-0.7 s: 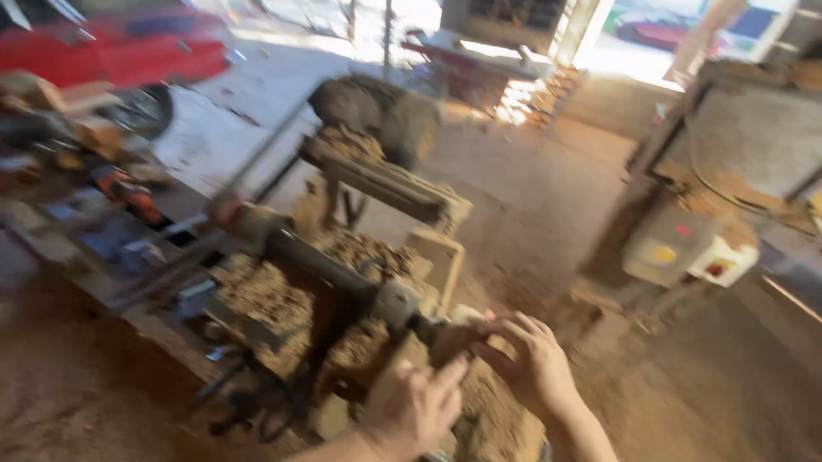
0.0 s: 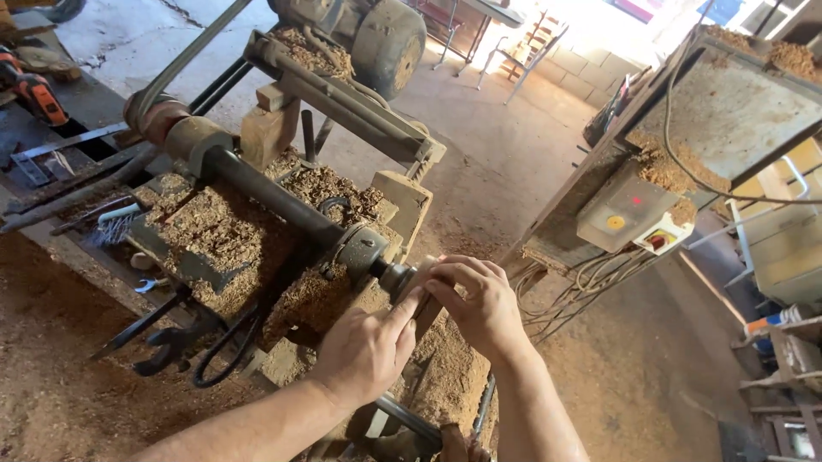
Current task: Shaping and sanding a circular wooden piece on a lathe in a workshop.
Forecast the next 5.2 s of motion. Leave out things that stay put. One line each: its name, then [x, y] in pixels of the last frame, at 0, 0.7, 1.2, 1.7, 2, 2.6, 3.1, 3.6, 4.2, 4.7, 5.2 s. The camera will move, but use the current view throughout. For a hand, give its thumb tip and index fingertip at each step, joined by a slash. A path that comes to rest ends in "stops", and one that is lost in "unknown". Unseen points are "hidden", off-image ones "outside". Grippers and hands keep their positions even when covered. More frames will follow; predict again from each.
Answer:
red sandpaper strip: [425, 295] [421, 297] [442, 283] [439, 287] [426, 299] [421, 300] [460, 292] [459, 304] stops
left hand: [413, 328]/[418, 289] [405, 319]/[409, 285] [421, 333]/[430, 303] [418, 332]/[431, 299] [410, 325]/[416, 293] [403, 319]/[410, 289] [422, 337]/[446, 316] [430, 348]/[451, 334] stops
right hand: [427, 287]/[429, 272] [423, 280]/[422, 267] [439, 298]/[441, 283] [438, 295]/[440, 280] [427, 282]/[427, 270] [426, 278]/[424, 265] [466, 300]/[472, 265] [473, 293]/[479, 287] [467, 291]/[482, 293] stops

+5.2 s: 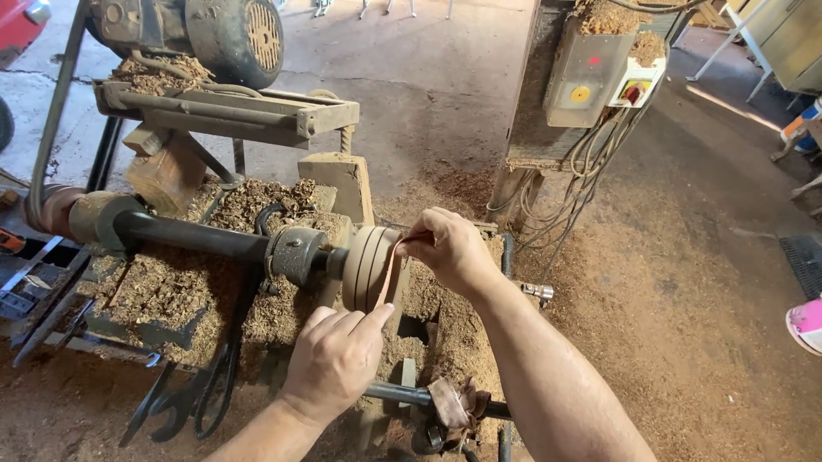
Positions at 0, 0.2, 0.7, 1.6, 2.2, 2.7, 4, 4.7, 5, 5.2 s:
red sandpaper strip: [388, 269] [388, 269] [389, 270] [388, 271] [388, 247] [380, 242] [374, 244] [335, 245] [331, 244] [332, 252]
left hand: [378, 323]/[390, 305] [378, 321]/[388, 305] [376, 320]/[388, 305] [379, 322]/[388, 307] [371, 318]/[368, 281] [367, 314]/[362, 278] [361, 315]/[358, 278] [337, 314]/[328, 278] [334, 314]/[325, 273] [330, 313]/[327, 275]
right hand: [400, 252]/[417, 248] [399, 252]/[419, 248] [398, 252]/[417, 247] [397, 253]/[419, 249] [387, 239]/[397, 234] [383, 241]/[390, 231] [374, 240]/[385, 237] [335, 231]/[343, 229] [331, 232]/[339, 230] [338, 234]/[345, 235]

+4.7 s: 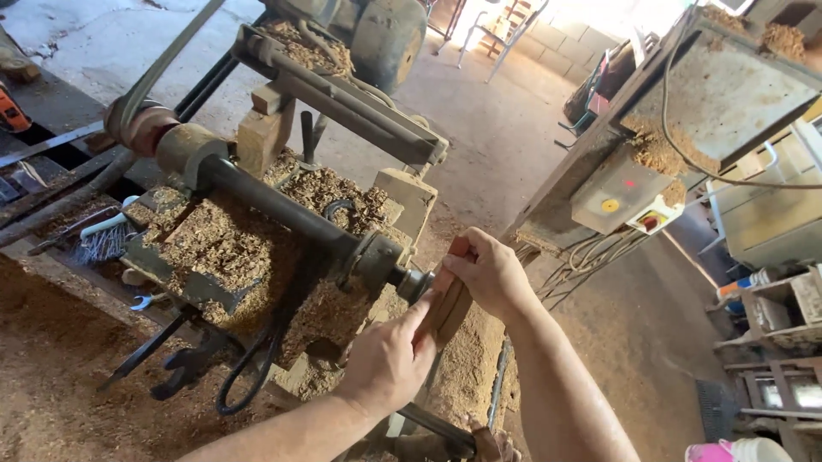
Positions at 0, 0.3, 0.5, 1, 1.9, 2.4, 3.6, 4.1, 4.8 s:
red sandpaper strip: [446, 272] [444, 270] [445, 278] [452, 284] [477, 306] [479, 314] [486, 286] [459, 272] [445, 265]
left hand: [430, 337]/[428, 299] [427, 335]/[428, 294] [433, 335]/[435, 298] [435, 339]/[442, 300] [447, 359]/[472, 334] [449, 362]/[474, 352] [455, 348]/[468, 302] [438, 340]/[436, 295] [429, 337]/[431, 284]
right hand: [450, 259]/[455, 260] [446, 259]/[453, 260] [453, 264]/[458, 266] [460, 267]/[465, 271] [494, 294]/[497, 287] [491, 294]/[495, 286] [488, 281]/[494, 265] [463, 263]/[467, 261] [450, 258]/[450, 254]

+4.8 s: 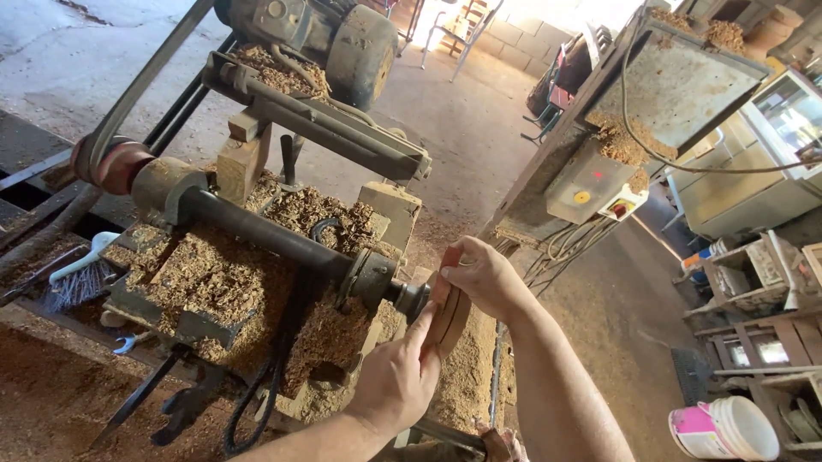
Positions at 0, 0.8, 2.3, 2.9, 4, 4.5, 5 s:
red sandpaper strip: [443, 281] [516, 351] hidden hidden [294, 396] stops
curled gray sandpaper strip: hidden hidden [363, 369] [356, 368] [356, 441] outside outside
left hand: [435, 352]/[431, 301] [460, 409]/[491, 376] [325, 405]/[326, 383] [362, 391]/[332, 403] [342, 434]/[355, 429] outside outside
right hand: [447, 274]/[447, 269] [524, 355]/[526, 353] [519, 454]/[521, 447] [507, 437]/[511, 426] [504, 433]/[506, 424] outside outside

